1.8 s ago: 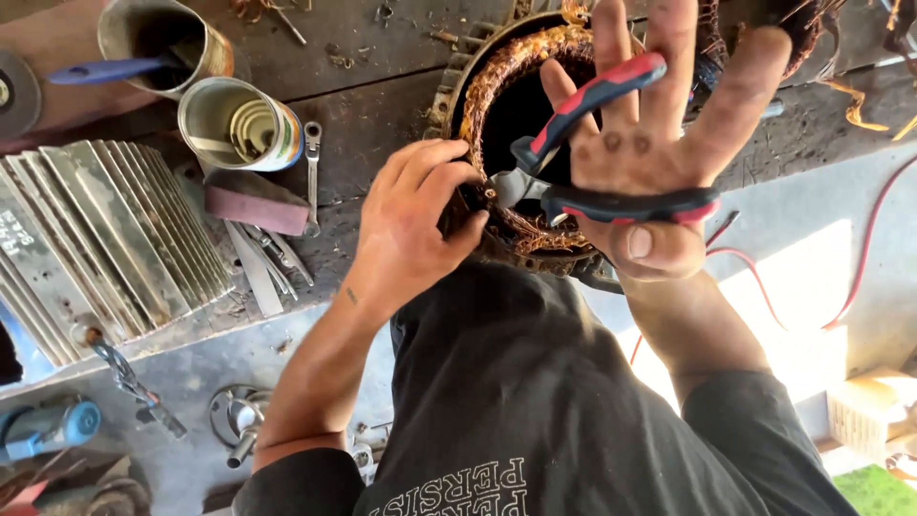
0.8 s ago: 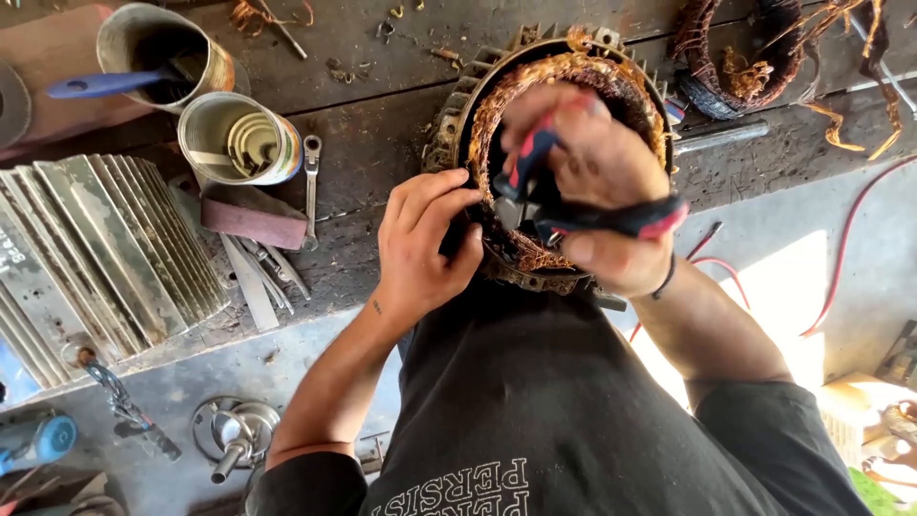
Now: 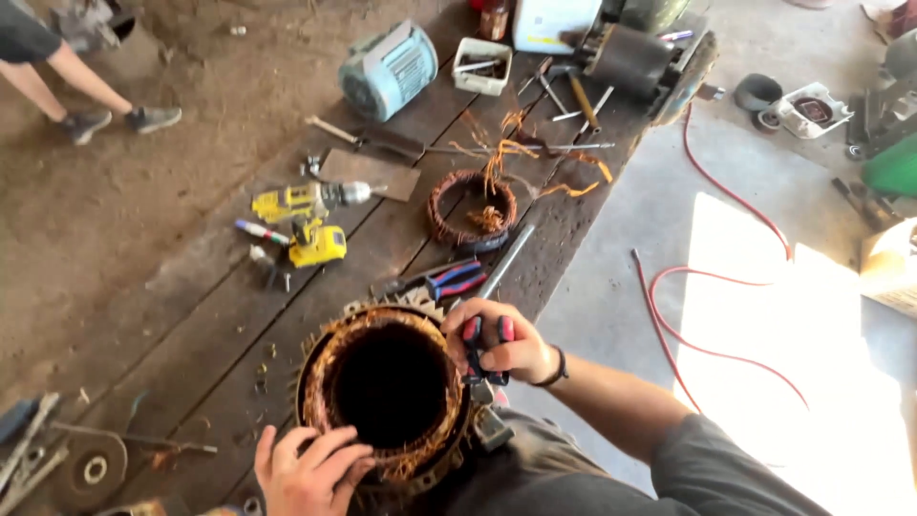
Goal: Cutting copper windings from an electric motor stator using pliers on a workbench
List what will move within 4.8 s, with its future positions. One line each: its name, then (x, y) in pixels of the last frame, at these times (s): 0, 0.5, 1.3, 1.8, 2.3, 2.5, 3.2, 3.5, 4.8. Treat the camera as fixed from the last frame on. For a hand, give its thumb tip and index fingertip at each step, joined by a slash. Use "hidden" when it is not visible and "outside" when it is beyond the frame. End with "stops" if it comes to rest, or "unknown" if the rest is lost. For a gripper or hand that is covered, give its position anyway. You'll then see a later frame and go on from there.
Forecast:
red and black cutting pliers: (484, 351) (503, 335) (440, 341) (430, 338) (429, 361) (429, 360) (434, 352) (437, 350) (509, 284)
motor stator with copper windings: (387, 394) (388, 386) (383, 391) (391, 389) (365, 388) (363, 386) (377, 379) (378, 377) (367, 369)
left hand: (368, 458)/(366, 451) (381, 418)/(356, 425) (371, 444)/(370, 446) (384, 349)/(380, 350) (296, 507)/(257, 482) (397, 473)/(377, 459) (440, 452)/(403, 484) (401, 489)/(429, 490) (412, 437)/(398, 448)
right hand: (482, 363)/(450, 328) (508, 320)/(476, 296) (430, 352)/(409, 326) (426, 365)/(406, 336) (436, 355)/(424, 326) (437, 353)/(425, 325) (445, 344)/(431, 317) (445, 343)/(429, 318) (523, 291)/(497, 262)

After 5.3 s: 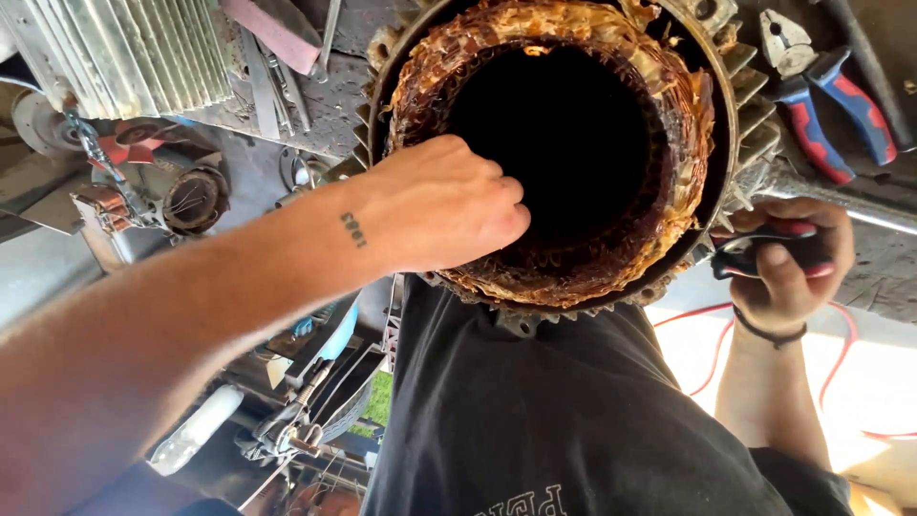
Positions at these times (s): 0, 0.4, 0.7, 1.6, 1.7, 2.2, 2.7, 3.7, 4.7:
red and black cutting pliers: (767, 252) (754, 243) (753, 245) (744, 243) (746, 247) (731, 242) (736, 244) (735, 222) (740, 232)
left hand: (485, 225)/(465, 222) (463, 274)/(452, 253) (466, 225)/(450, 230) (447, 222)/(436, 231) (469, 241)/(438, 231) (466, 207)/(453, 233) (480, 278)/(503, 253) (498, 225)/(497, 232) (495, 269)/(505, 264)
right hand: (770, 243)/(778, 212) (757, 238)/(766, 204) (753, 238)/(766, 206) (729, 235)/(751, 203) (730, 238)/(752, 207) (722, 227)/(737, 200) (719, 219)/(743, 189) (706, 205)/(731, 179) (715, 211)/(744, 180)

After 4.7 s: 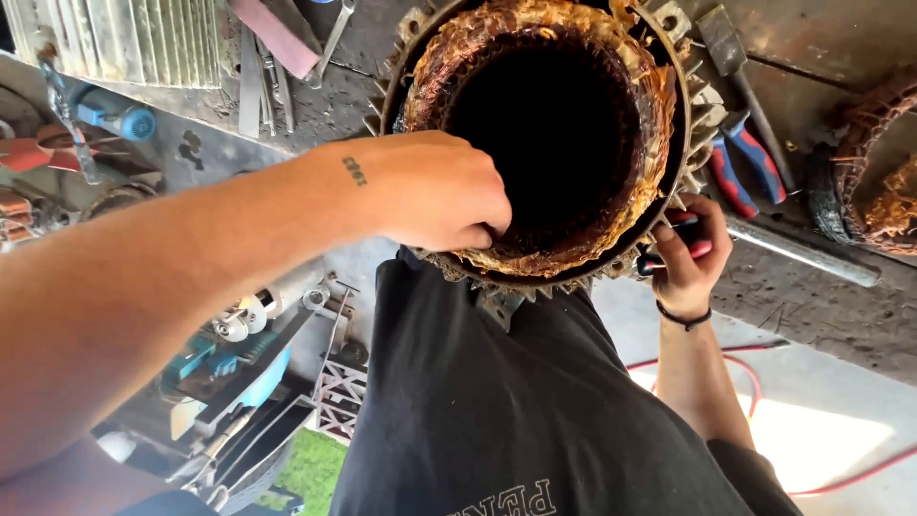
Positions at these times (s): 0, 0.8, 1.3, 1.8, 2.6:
red and black cutting pliers: (673, 248) (676, 245) (693, 249) (648, 271) (539, 327)
motor stator with copper windings: (537, 136) (538, 138) (535, 131) (524, 96) (500, 216)
left hand: (481, 240)/(487, 241) (483, 218)/(498, 229) (504, 211)/(504, 218) (487, 197)/(492, 185) (410, 253)/(385, 226)
right hand: (654, 229)/(675, 206) (658, 222)/(679, 203) (679, 229)/(680, 223) (628, 265)/(637, 241) (538, 325)/(548, 313)

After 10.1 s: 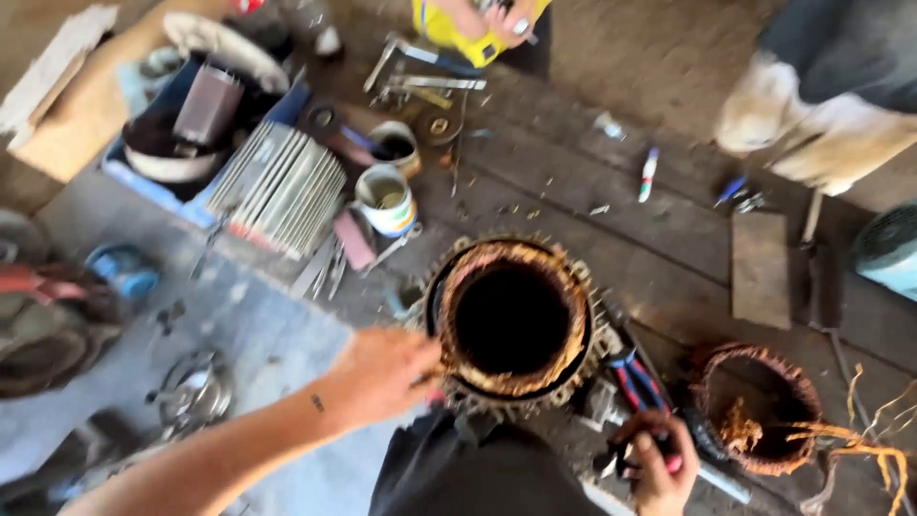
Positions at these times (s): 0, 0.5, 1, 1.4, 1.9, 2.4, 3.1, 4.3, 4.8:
red and black cutting pliers: (638, 456) (622, 473) (637, 511) (631, 514) outside outside (617, 484) outside (592, 511)
bunch of winding scraps: (433, 378) (495, 473) outside hidden hidden hidden hidden hidden hidden
left hand: (444, 382)/(429, 362) (415, 370)/(407, 384) outside (263, 430)/(250, 413) (339, 334)/(343, 292) outside (471, 374)/(458, 365) (454, 324)/(445, 332) (463, 326)/(453, 334)
right hand: (639, 432)/(639, 418) (616, 453)/(620, 438) (633, 484)/(634, 474) (627, 488)/(631, 473) (594, 495)/(597, 481) (582, 505)/(593, 497) (618, 458)/(625, 445) (583, 500)/(596, 493) (586, 487)/(594, 475)

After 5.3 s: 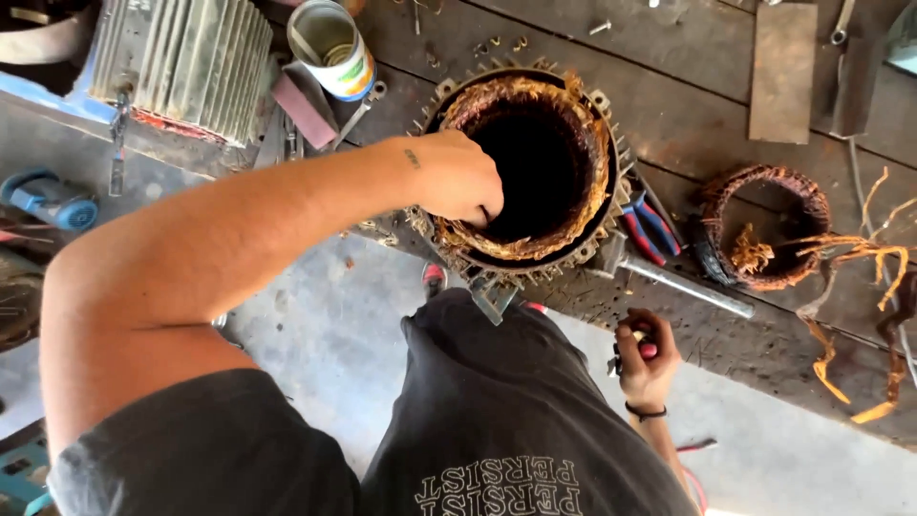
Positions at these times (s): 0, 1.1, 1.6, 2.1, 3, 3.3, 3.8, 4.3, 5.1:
red and black cutting pliers: (633, 347) (633, 326) (629, 335) (632, 348) (632, 343) (635, 343) (640, 349) (636, 355) (635, 347)
left hand: (483, 220)/(476, 220) (513, 188)/(484, 194) (489, 215)/(478, 213) (482, 221)/(482, 223) (511, 117)/(529, 80) (539, 98)/(517, 111) (496, 155)/(485, 175) (492, 98)/(527, 84) (509, 85)/(527, 94)
right hand: (621, 323)/(632, 311) (612, 314)/(618, 300) (608, 321)/(619, 305) (611, 332)/(622, 317) (617, 335)/(623, 320) (621, 333)/(626, 319) (622, 341)/(627, 328) (619, 345)/(625, 332) (618, 337)/(625, 322)

